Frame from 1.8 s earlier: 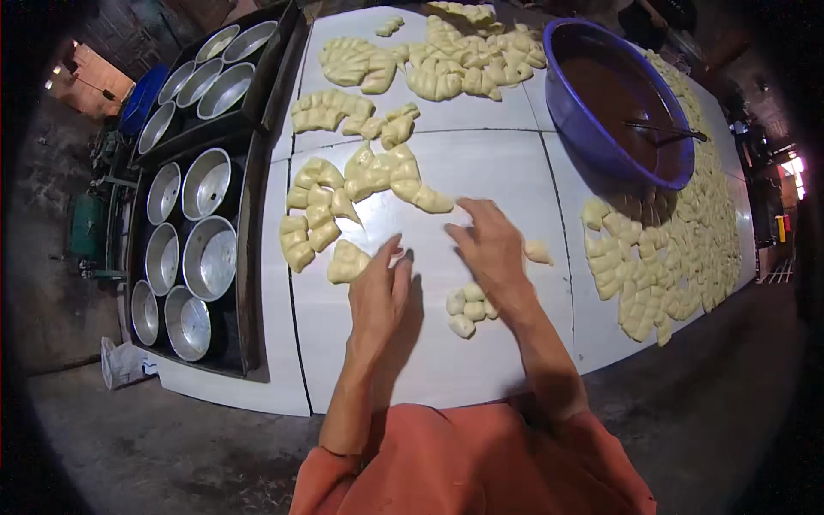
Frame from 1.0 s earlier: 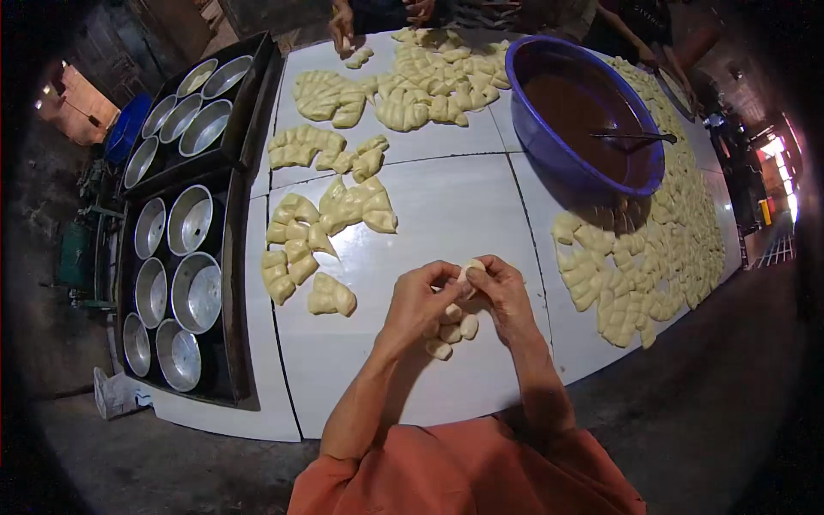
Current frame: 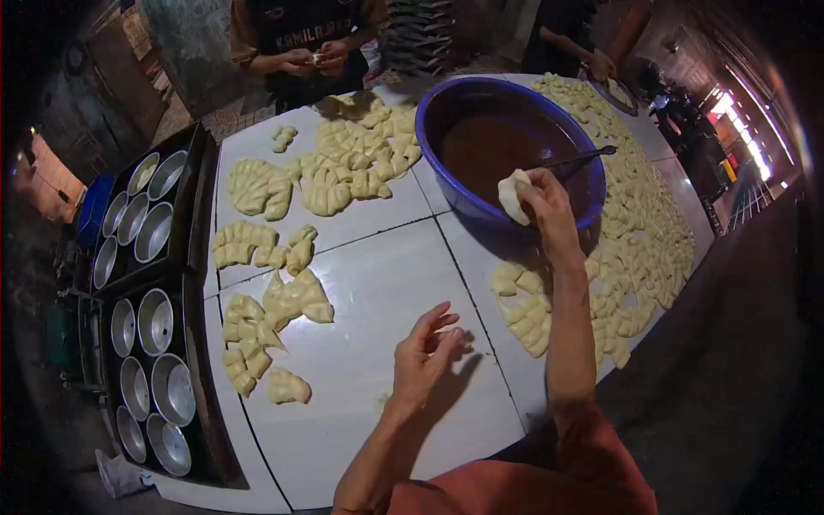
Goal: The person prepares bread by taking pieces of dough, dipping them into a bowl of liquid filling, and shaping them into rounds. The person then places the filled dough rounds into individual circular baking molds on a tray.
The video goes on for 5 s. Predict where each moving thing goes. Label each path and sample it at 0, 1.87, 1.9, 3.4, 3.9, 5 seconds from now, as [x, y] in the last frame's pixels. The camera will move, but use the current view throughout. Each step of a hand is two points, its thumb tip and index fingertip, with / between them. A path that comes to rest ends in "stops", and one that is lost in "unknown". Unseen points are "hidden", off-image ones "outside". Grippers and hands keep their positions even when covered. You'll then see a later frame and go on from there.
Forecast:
cluster of dough balls: [384, 403] [384, 403] [384, 403] [405, 403] [406, 398] [175, 444]
pale dough piece: [514, 196] [414, 359] [414, 360] [417, 416] hidden hidden
left hand: [459, 333]/[447, 305] [404, 343]/[410, 339] [402, 344]/[409, 341] [405, 424]/[369, 390] [407, 417]/[388, 381] [191, 466]/[161, 439]
right hand: [519, 189]/[517, 187] [416, 358]/[410, 343] [416, 360]/[410, 343] [425, 414]/[434, 392] [417, 399]/[415, 374] [205, 419]/[202, 407]

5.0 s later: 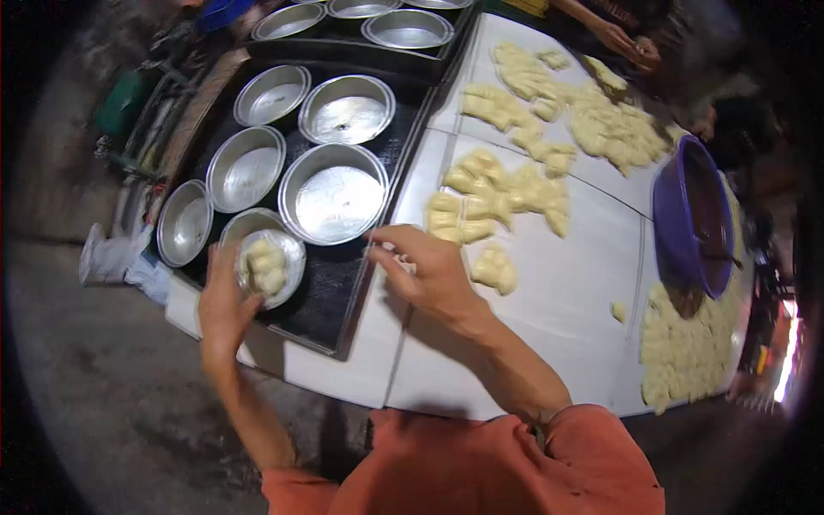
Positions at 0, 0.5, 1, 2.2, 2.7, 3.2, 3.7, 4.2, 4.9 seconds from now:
pale dough piece: hidden [517, 290] [584, 330] [675, 246] [692, 272] [606, 298] [578, 309] [585, 315] [565, 329]
left hand: [260, 299]/[237, 247] [488, 280]/[498, 261] [574, 329]/[566, 323] [617, 317]/[611, 308] [653, 303]/[649, 302] [587, 287]/[588, 286] [576, 289]/[572, 288] [575, 308]/[574, 299] [549, 334]/[547, 319]
right hand: [383, 256]/[384, 238] [507, 303]/[515, 295] [569, 333]/[571, 319] [667, 240]/[665, 239] [697, 257]/[693, 256] [596, 309]/[606, 287] [574, 315]/[573, 300] [584, 305]/[585, 299] [562, 322]/[558, 315]

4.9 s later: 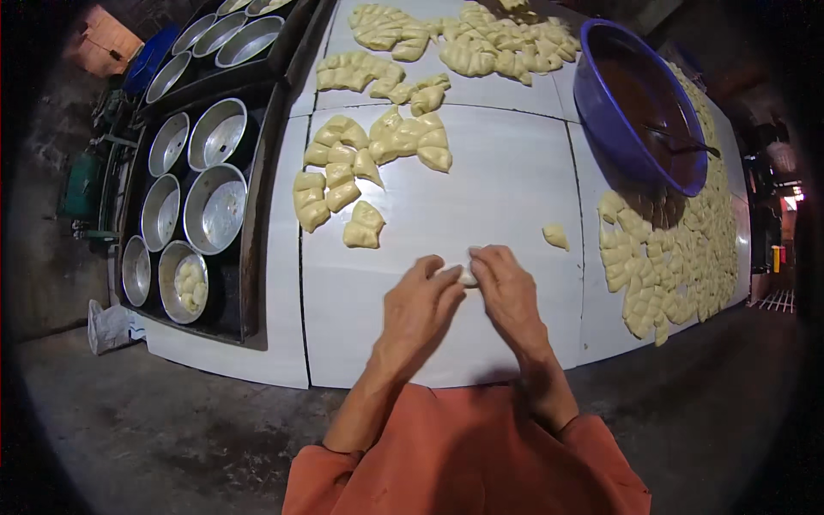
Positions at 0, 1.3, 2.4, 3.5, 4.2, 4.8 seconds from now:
pale dough piece: hidden [517, 229] [624, 144] [504, 207] [499, 228] [463, 255]
left hand: [457, 283]/[454, 266] [504, 235]/[499, 223] [575, 235]/[567, 219] [500, 188]/[496, 184] [494, 222]/[502, 216] [421, 234]/[410, 220]
right hand: [475, 265]/[474, 258] [515, 232]/[511, 220] [620, 147]/[618, 146] [504, 205]/[499, 195] [503, 216]/[514, 213] [475, 257]/[474, 247]

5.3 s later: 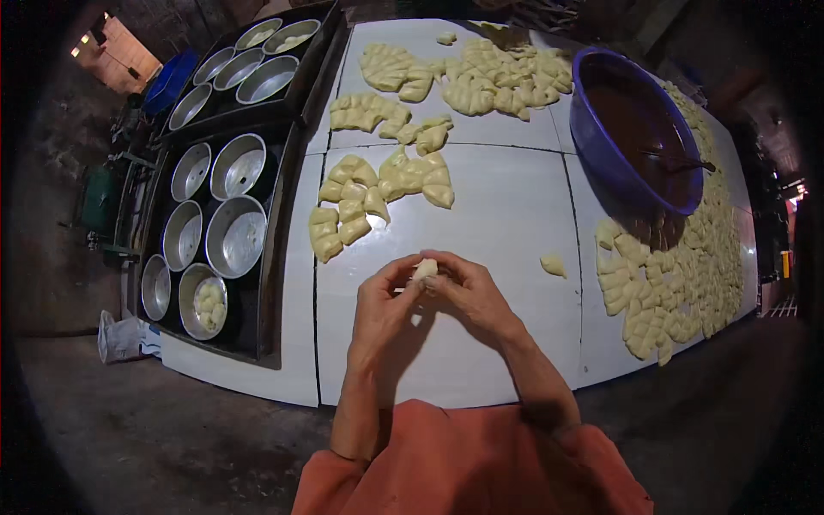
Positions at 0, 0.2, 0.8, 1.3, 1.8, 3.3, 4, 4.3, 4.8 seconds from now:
pale dough piece: [470, 297] [470, 297] [470, 297] [470, 297] [470, 297] [470, 297] [473, 300] [456, 333] [455, 333]
pale dough piece: [467, 283] [468, 283] [470, 280] [470, 280] [470, 280] hidden [475, 286] [459, 317] [453, 315]
pale dough piece: [425, 272] [459, 279] [589, 230] [619, 167] [569, 221] [487, 271] [484, 291] [470, 321] [474, 320]
pale dough piece: hidden hidden hidden hidden hidden hidden hidden [440, 198] [442, 181]
left hand: [420, 283]/[414, 257] [445, 285]/[425, 241] [587, 274]/[560, 222] [540, 260]/[536, 245] [547, 218]/[561, 224] [479, 265]/[481, 258] [471, 304]/[475, 280] [461, 340]/[457, 300] [434, 211]/[435, 187]
right hand: [432, 277]/[428, 261] [467, 275]/[463, 267] [609, 211]/[603, 204] [613, 170]/[612, 172] [581, 203]/[575, 199] [485, 250]/[492, 252] [488, 292]/[487, 272] [471, 310]/[473, 295] [450, 206]/[449, 195]

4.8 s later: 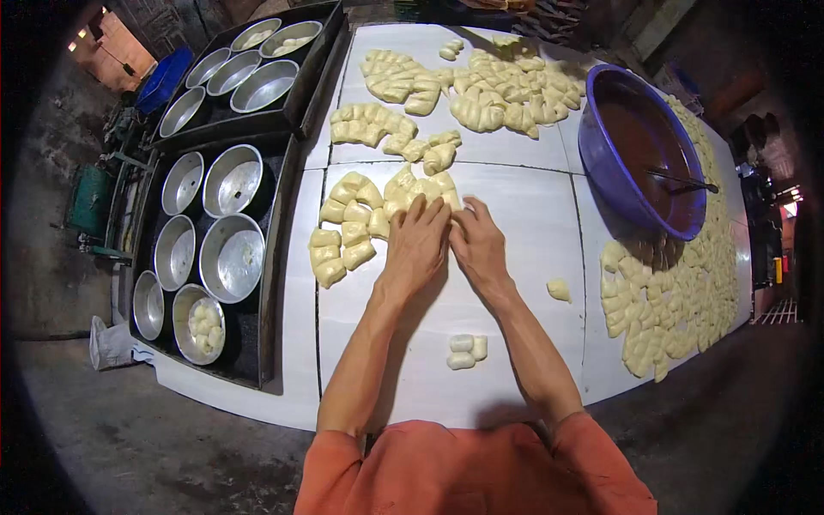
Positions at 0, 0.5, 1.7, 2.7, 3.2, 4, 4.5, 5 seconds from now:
pale dough piece: [451, 203] [519, 291] [621, 193] [486, 274] [463, 289] [438, 347] [444, 352] [444, 352]
pale dough piece: hidden hidden hidden hidden [444, 213] [444, 213] [449, 208] [507, 253]
left hand: [441, 234]/[443, 209] [511, 300]/[505, 288] [556, 301]/[550, 280] [476, 282]/[474, 268] [462, 296]/[460, 280] [417, 335]/[422, 326] [415, 310]/[409, 295] [442, 215]/[440, 189]
right hand: [457, 229]/[457, 218] [520, 291]/[517, 278] [620, 192]/[617, 189] [485, 293]/[491, 269] [466, 315]/[465, 294] [453, 349]/[441, 332] [453, 225]/[457, 203] [509, 251]/[510, 238]

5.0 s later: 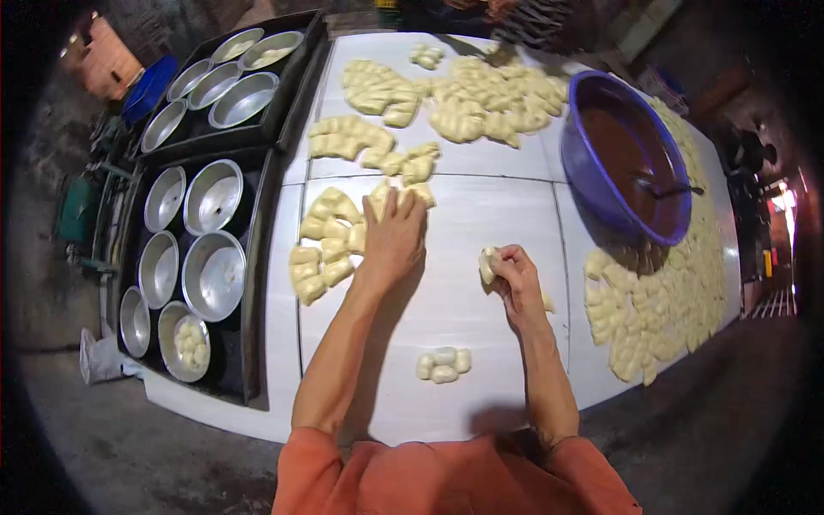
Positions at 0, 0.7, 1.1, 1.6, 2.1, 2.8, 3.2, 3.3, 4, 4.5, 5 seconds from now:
pale dough piece: [489, 265] [574, 295] [627, 257] [619, 198] [587, 269] [483, 318] [475, 321] [479, 326] [473, 389] [464, 379] [460, 379]
pale dough piece: hidden hidden hidden hidden hidden [426, 198] [426, 198] [426, 198] [426, 198] [426, 198] [431, 215]
left hand: [424, 227]/[422, 200] [559, 299]/[552, 261] [584, 317]/[562, 256] [550, 311]/[544, 291] [566, 272]/[579, 273] [483, 298]/[480, 288] [471, 323]/[473, 309] [468, 326]/[473, 314] [427, 379]/[420, 363] [458, 393]/[459, 380] [417, 346]/[409, 328]
right hand: [492, 263]/[493, 249] [551, 298]/[551, 286] [628, 240]/[624, 237] [612, 201]/[610, 202] [593, 241]/[589, 235] [484, 309]/[479, 305] [474, 334]/[479, 313] [478, 327]/[490, 313] [475, 385]/[481, 372] [480, 299]/[485, 303] [447, 223]/[450, 216]

